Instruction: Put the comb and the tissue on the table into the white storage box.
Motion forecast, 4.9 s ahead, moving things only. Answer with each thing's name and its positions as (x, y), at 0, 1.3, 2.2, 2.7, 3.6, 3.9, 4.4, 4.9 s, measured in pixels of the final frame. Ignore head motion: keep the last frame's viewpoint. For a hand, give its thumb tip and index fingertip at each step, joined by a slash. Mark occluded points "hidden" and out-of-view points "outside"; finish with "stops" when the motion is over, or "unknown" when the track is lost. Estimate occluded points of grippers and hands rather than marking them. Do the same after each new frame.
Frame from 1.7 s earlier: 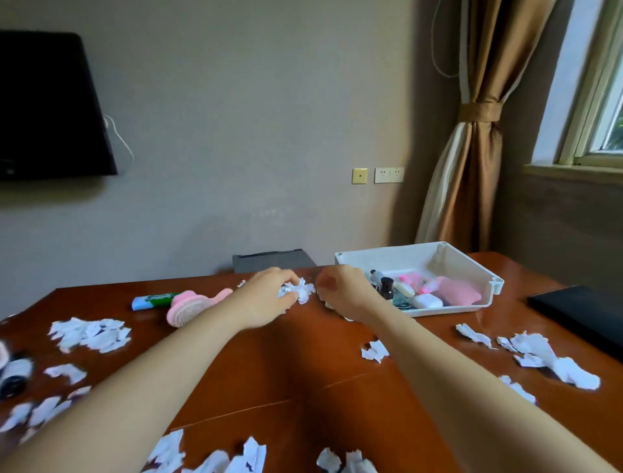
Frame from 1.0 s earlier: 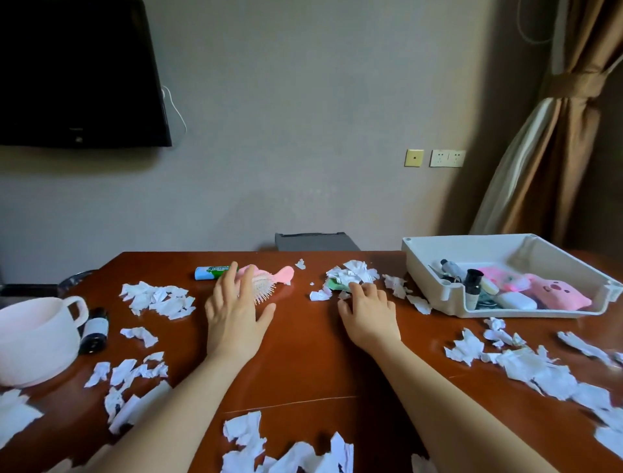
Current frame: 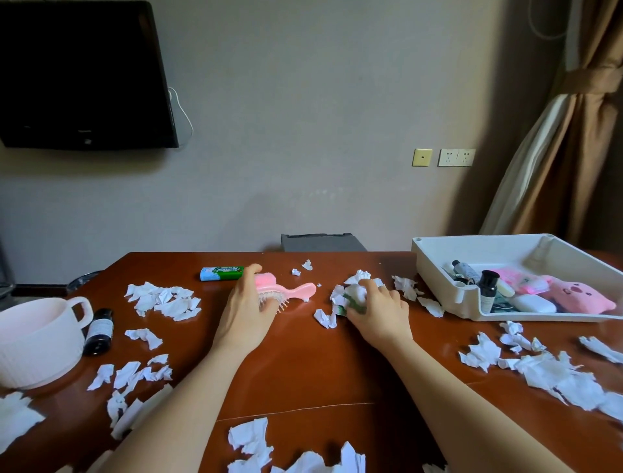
pink hairbrush: (274, 290) (304, 319) (493, 241) (498, 246) (498, 270) (489, 257) stops
small green tissue packet: (350, 303) (419, 280) (591, 241) (566, 249) (545, 267) stops
left hand: (271, 297)/(261, 265) (296, 306)/(297, 286) (493, 231)/(501, 205) (515, 238)/(489, 227) (499, 250)/(486, 240) (504, 242)/(489, 234) (447, 267)/(434, 244) (269, 327)/(262, 301)
right hand: (348, 302)/(361, 284) (431, 281)/(423, 249) (609, 246)/(589, 237) (576, 247)/(557, 245) (554, 269)/(547, 257) (550, 252)/(537, 245) (468, 257)/(456, 250) (331, 330)/(334, 324)

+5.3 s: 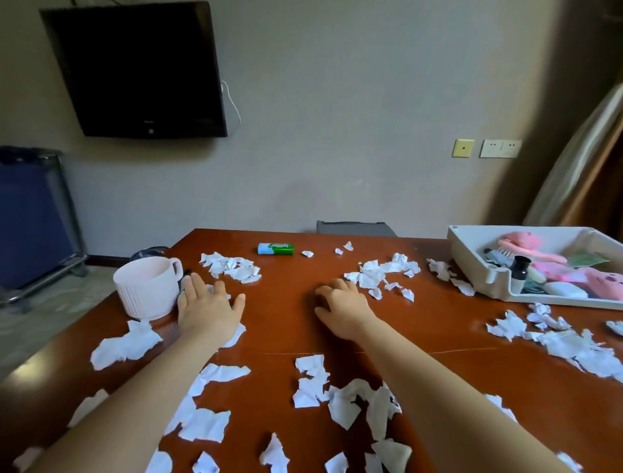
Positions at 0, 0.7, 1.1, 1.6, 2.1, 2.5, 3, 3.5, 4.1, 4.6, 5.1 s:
dark bottle with white label: (201, 283) (216, 280) (239, 291) (237, 294) (239, 297) (239, 298) (268, 287) (392, 276) (497, 231) (486, 236) (483, 248)
green tube with blue cap: (275, 249) (275, 249) (275, 249) (270, 251) (286, 278) (291, 286) (343, 271) (474, 262) (569, 251) (537, 259) (529, 260)
left hand: (243, 292)/(218, 275) (245, 295)/(233, 284) (235, 288)/(226, 283) (240, 290)/(230, 268) (242, 294)/(235, 276) (245, 295)/(235, 283) (278, 268)/(275, 276) (393, 258)/(396, 246) (486, 217)/(496, 212) (479, 223)/(489, 220) (472, 233)/(486, 232)
right hand: (316, 305)/(316, 286) (306, 293)/(304, 280) (276, 270)/(278, 246) (278, 262)/(271, 244) (284, 281)/(283, 266) (288, 290)/(290, 271) (343, 278)/(341, 254) (482, 267)/(473, 242) (577, 259)/(570, 240) (537, 267)/(539, 255) (533, 267)/(525, 252)

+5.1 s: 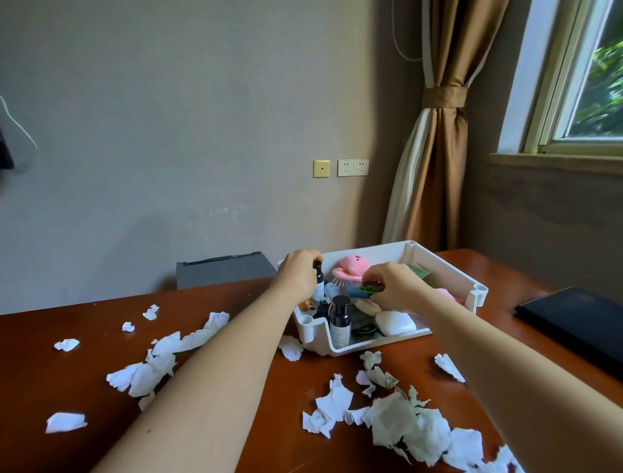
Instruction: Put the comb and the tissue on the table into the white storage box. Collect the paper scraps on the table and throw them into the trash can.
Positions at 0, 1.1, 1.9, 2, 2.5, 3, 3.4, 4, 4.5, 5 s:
left hand: (303, 267)/(320, 261) (282, 349)/(288, 327) outside outside outside outside outside unknown
right hand: (368, 297)/(360, 279) (379, 356)/(366, 329) outside outside outside outside outside outside unknown

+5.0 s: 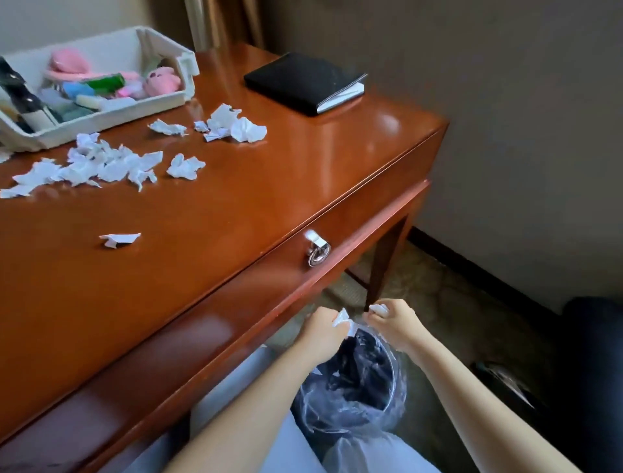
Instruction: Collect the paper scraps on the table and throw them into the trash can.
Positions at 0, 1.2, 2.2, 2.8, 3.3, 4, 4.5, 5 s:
bunch of white paper scraps: (344, 322) (344, 402) stops
bunch of white paper scraps: (379, 310) (355, 402) stops
bunch of white paper scraps: (83, 168) (83, 168) (83, 168) (110, 171) (83, 183) (92, 191) (65, 162) (194, 167)
bunch of white paper scraps: (232, 125) (232, 125) (232, 125) (187, 151) (175, 165) (150, 171) (163, 139) (289, 143)
left hand: (342, 321)/(335, 334) (349, 323)/(352, 315) (115, 184)/(67, 151) (98, 161)/(113, 162) (74, 174)/(65, 133) (72, 177)/(89, 171) (49, 141)/(62, 149) (197, 138)/(200, 153)
right hand: (367, 314)/(375, 327) (368, 297)/(359, 293) (179, 179)/(219, 132) (167, 153)/(178, 139) (153, 185)/(159, 141) (148, 167)/(147, 171) (158, 122)/(157, 125) (272, 125)/(263, 121)

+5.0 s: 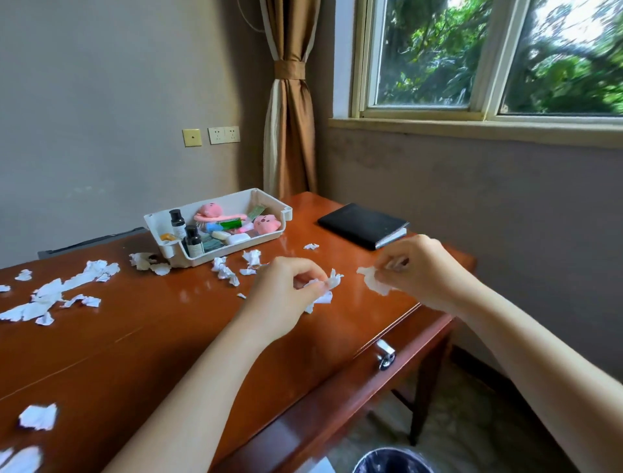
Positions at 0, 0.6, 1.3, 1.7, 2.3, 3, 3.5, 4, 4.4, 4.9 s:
bunch of white paper scraps: (321, 292) (424, 404) outside outside stops
bunch of white paper scraps: (378, 279) (452, 418) outside outside stops
bunch of white paper scraps: hidden (300, 299) (300, 299) (300, 299) (300, 299) (295, 298) (268, 277) (257, 268) (255, 270) (263, 271)
left hand: (335, 278)/(332, 285) (429, 394)/(431, 401) (400, 468)/(401, 464) (409, 469)/(407, 465) (424, 388)/(427, 383) (254, 296)/(249, 288) (239, 274)/(232, 253) (234, 271)/(235, 260) (229, 271)/(234, 271) (219, 266)/(227, 265)
right hand: (374, 270)/(368, 268) (452, 409)/(448, 411) outside outside/(419, 469) (426, 365)/(417, 368) (305, 299)/(297, 291) (273, 283)/(254, 249) (261, 271)/(250, 257) (260, 274)/(256, 266) (269, 272)/(264, 267)

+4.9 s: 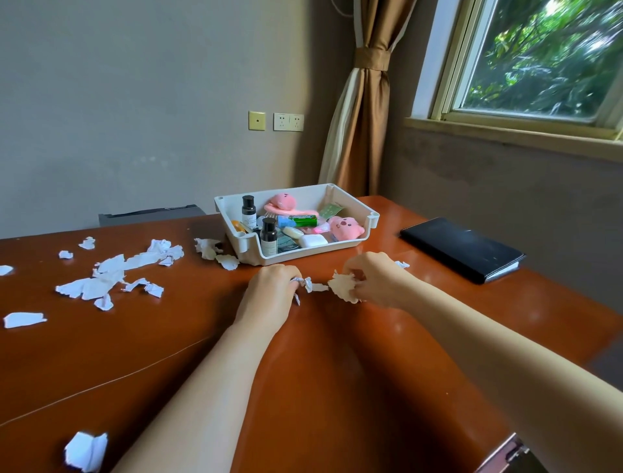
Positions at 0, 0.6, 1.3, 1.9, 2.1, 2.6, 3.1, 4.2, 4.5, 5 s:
bunch of white paper scraps: (300, 284) (373, 276) outside outside outside outside outside hidden hidden hidden
bunch of white paper scraps: (344, 286) (413, 265) (596, 448) outside outside outside outside hidden hidden hidden
small white paper scraps: hidden hidden (351, 294) (351, 294) (351, 294) (351, 294) (351, 294) (348, 295) (372, 287) (383, 270)
left hand: (296, 273)/(303, 271) (371, 256)/(375, 256) (593, 456)/(580, 459) outside outside outside outside (298, 293)/(303, 291) (316, 286)/(322, 286) (321, 276)/(324, 277)
right hand: (354, 290)/(346, 282) (422, 273)/(423, 277) outside outside outside outside outside/(546, 461) (348, 294)/(344, 289) (375, 283)/(376, 287) (386, 269)/(382, 271)

